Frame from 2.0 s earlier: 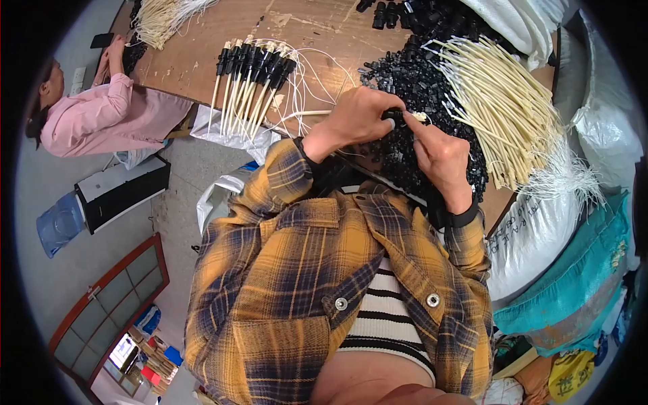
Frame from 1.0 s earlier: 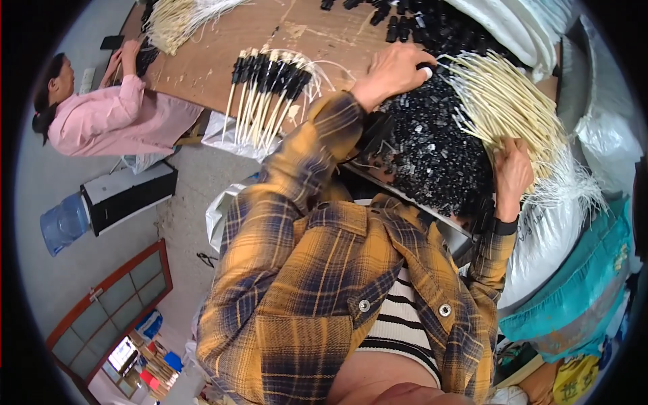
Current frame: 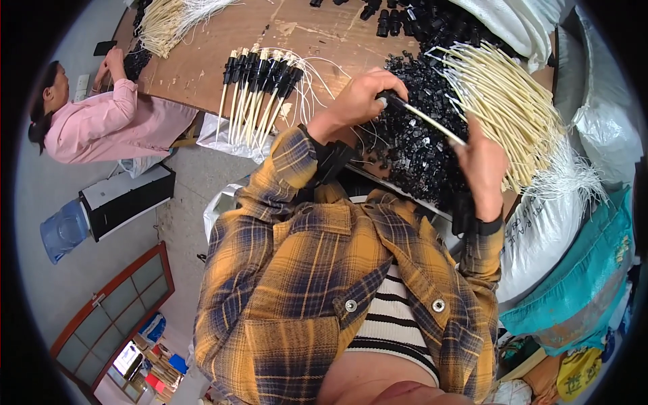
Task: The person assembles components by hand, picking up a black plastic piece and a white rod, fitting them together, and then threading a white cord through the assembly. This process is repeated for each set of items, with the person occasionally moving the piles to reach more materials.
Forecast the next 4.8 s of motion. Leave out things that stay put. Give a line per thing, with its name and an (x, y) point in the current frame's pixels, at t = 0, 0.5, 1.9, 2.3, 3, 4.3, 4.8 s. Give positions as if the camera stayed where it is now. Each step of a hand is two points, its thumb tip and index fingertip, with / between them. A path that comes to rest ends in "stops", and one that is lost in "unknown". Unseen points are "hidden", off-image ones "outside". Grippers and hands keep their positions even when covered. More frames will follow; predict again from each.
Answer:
cream rod with white cord: (433, 123) (396, 87) (392, 132) (373, 140) (367, 129) (386, 129) (386, 119)
black plastic sleeve: (392, 99) (388, 91) hidden (394, 136) hidden (412, 129) (408, 115)
left hand: (389, 98)/(407, 93) (393, 91)/(402, 89) (395, 125)/(399, 127) (380, 127)/(391, 108) (386, 134)/(393, 129) (359, 71)/(370, 62) (400, 112)/(407, 105)
right hand: (456, 143)/(465, 118) (420, 131)/(423, 116) (405, 136)/(403, 129) (404, 130)/(402, 126) (399, 134)/(396, 127) (424, 126)/(421, 126) (413, 116)/(410, 116)

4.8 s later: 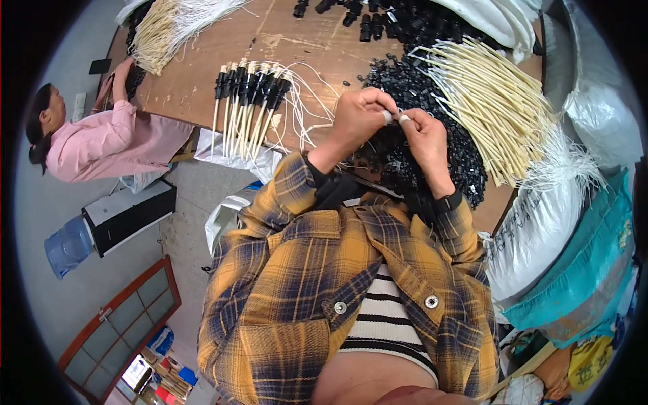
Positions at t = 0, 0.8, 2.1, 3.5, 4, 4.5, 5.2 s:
cream rod with white cord: (375, 124) (364, 121) (329, 117) hidden hidden hidden hidden
cream rod with white cord: hidden hidden hidden (446, 106) (401, 124) (381, 99) (378, 108)
black plastic sleeve: hidden hidden hidden (366, 59) (382, 111) (369, 101) (377, 108)
left hand: (387, 115)/(394, 108) (394, 118)/(398, 109) (370, 126)/(384, 113) (362, 64)/(366, 48) (369, 109)/(386, 107) (372, 104)/(378, 96) (363, 112)/(381, 99)
right hand: (401, 118)/(399, 119) (401, 120)/(400, 120) (391, 128)/(396, 118) (455, 125)/(458, 116) (406, 131)/(404, 120) (456, 128)/(460, 128) (409, 123)/(407, 115)

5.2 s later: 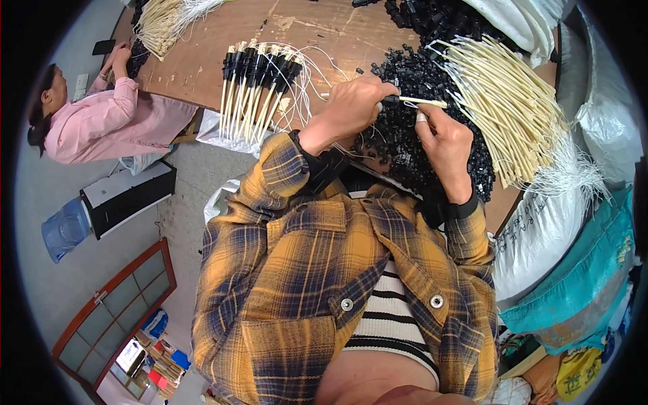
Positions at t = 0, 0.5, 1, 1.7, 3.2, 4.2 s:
cream rod with white cord: (390, 98) (398, 119) (387, 128) (395, 125) (414, 107) (388, 113)
black plastic sleeve: (389, 98) (392, 115) (399, 128) hidden (402, 108) (385, 110)
left hand: (374, 102)/(393, 90) (389, 124)/(406, 112) (363, 73)/(371, 67) (395, 119)/(398, 116) (400, 116)/(413, 103) (379, 122)/(390, 108)
right hand: (421, 116)/(420, 107) (407, 125)/(407, 114) (417, 118)/(414, 115) (405, 123)/(401, 119) (430, 121)/(428, 103) (420, 127)/(393, 102)

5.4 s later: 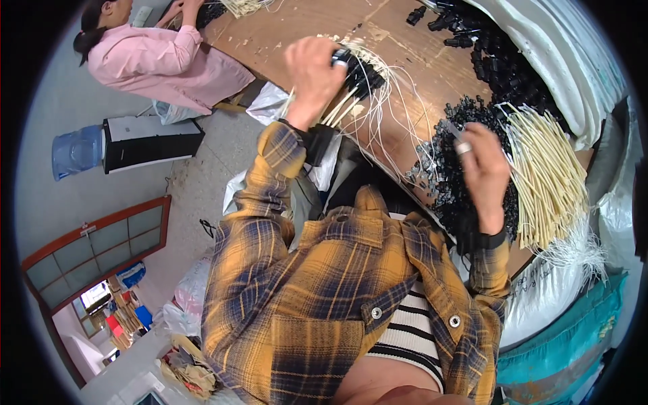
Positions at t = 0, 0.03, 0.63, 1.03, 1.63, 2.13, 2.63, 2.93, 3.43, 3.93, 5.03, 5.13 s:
cream rod with white cord: hidden hidden hidden hidden (492, 149) (476, 164) (475, 158) (449, 147) (452, 122) (444, 136) (449, 163) (444, 160)
black plastic sleeve: hidden hidden hidden (446, 74) (457, 118) (450, 133) (489, 165) (476, 148) (451, 122) (459, 139) (461, 163) (461, 165)
left hand: (347, 66)/(349, 53) (332, 61)/(332, 46) (448, 53)/(455, 34) (431, 77)/(450, 68) (453, 126)/(474, 117) (456, 130)/(464, 138) (473, 169)/(498, 170) (470, 163)/(494, 162) (455, 139)/(460, 131) (449, 145)/(464, 137) (456, 155)/(463, 156) (449, 120)/(458, 118)
right hand: (462, 145)/(465, 132) (449, 149)/(451, 136) (530, 201)/(537, 195) (529, 197)/(533, 187) (501, 173)/(502, 163) (502, 187)/(506, 167) (490, 171)/(500, 145) (492, 160)/(494, 139) (470, 165)/(482, 157) (476, 168)/(478, 160) (465, 171)/(464, 164) (472, 169)/(471, 163)

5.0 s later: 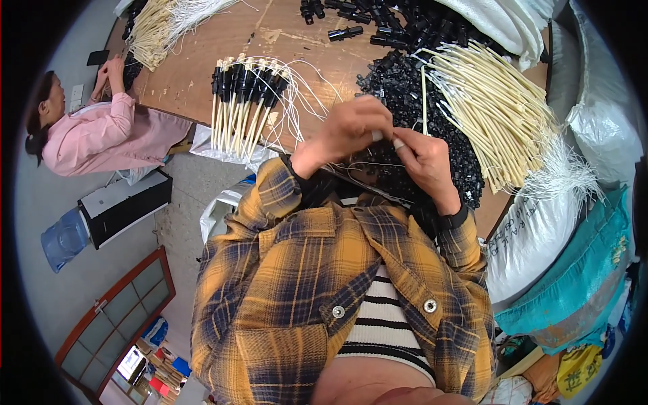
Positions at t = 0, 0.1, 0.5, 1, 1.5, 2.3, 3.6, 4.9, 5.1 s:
cream rod with white cord: (375, 137) (371, 135) (376, 133) (364, 121) (377, 129) (273, 92) hidden hidden hidden
black plastic sleeve: (390, 131) (391, 133) (400, 132) (398, 117) (406, 129) (287, 82) hidden hidden hidden
cream rod with white cord: (424, 99) (424, 99) (424, 99) (424, 99) (424, 99) (424, 99) (408, 94) (357, 103) (354, 108)
black plastic sleeve: (345, 33) (345, 33) (345, 33) (345, 33) (345, 33) (345, 33) (360, 70) (370, 100) (378, 109)
left hand: (380, 126)/(386, 125) (364, 92)/(372, 87) (339, 81)/(346, 77) (396, 116)/(399, 102) (399, 135)/(412, 119) (285, 81)/(288, 76) (356, 75)/(376, 63) (361, 108)/(378, 93) (363, 113)/(382, 101)
right hand: (396, 139)/(393, 132) (404, 133)/(402, 127) (414, 128)/(411, 128) (404, 122)/(401, 119) (428, 130)/(421, 119) (420, 117)/(419, 112) (438, 130)/(439, 121) (403, 116)/(400, 108) (397, 119)/(395, 110)

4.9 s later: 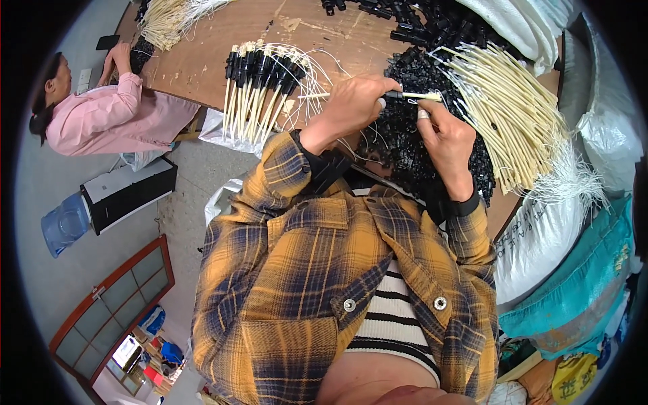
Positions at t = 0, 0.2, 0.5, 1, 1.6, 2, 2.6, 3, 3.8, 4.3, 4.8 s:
cream rod with white cord: (380, 94) (376, 99) (397, 113) (398, 118) (395, 125) (393, 124) (387, 121) (388, 117) (393, 121) (363, 104) hidden
black plastic sleeve: (391, 93) (399, 102) (400, 114) (406, 120) (412, 126) (411, 120) (409, 115) (404, 113) (415, 121) (387, 103) hidden
left hand: (381, 100)/(399, 87) (383, 105)/(403, 95) (392, 124)/(415, 109) (393, 114)/(399, 109) (368, 77)/(381, 65) (406, 113)/(413, 107) (409, 115)/(418, 94) (408, 116)/(412, 110) (404, 128)/(419, 112) (379, 105)/(381, 99) (340, 61)/(348, 44)
right hand: (422, 110)/(420, 103) (417, 113)/(416, 104) (412, 120)/(411, 110) (408, 122)/(409, 113) (423, 124)/(418, 118) (417, 125)/(412, 123) (415, 121)/(409, 120) (417, 123)/(417, 122) (437, 129)/(430, 114) (409, 120)/(413, 114) (446, 123)/(453, 115)

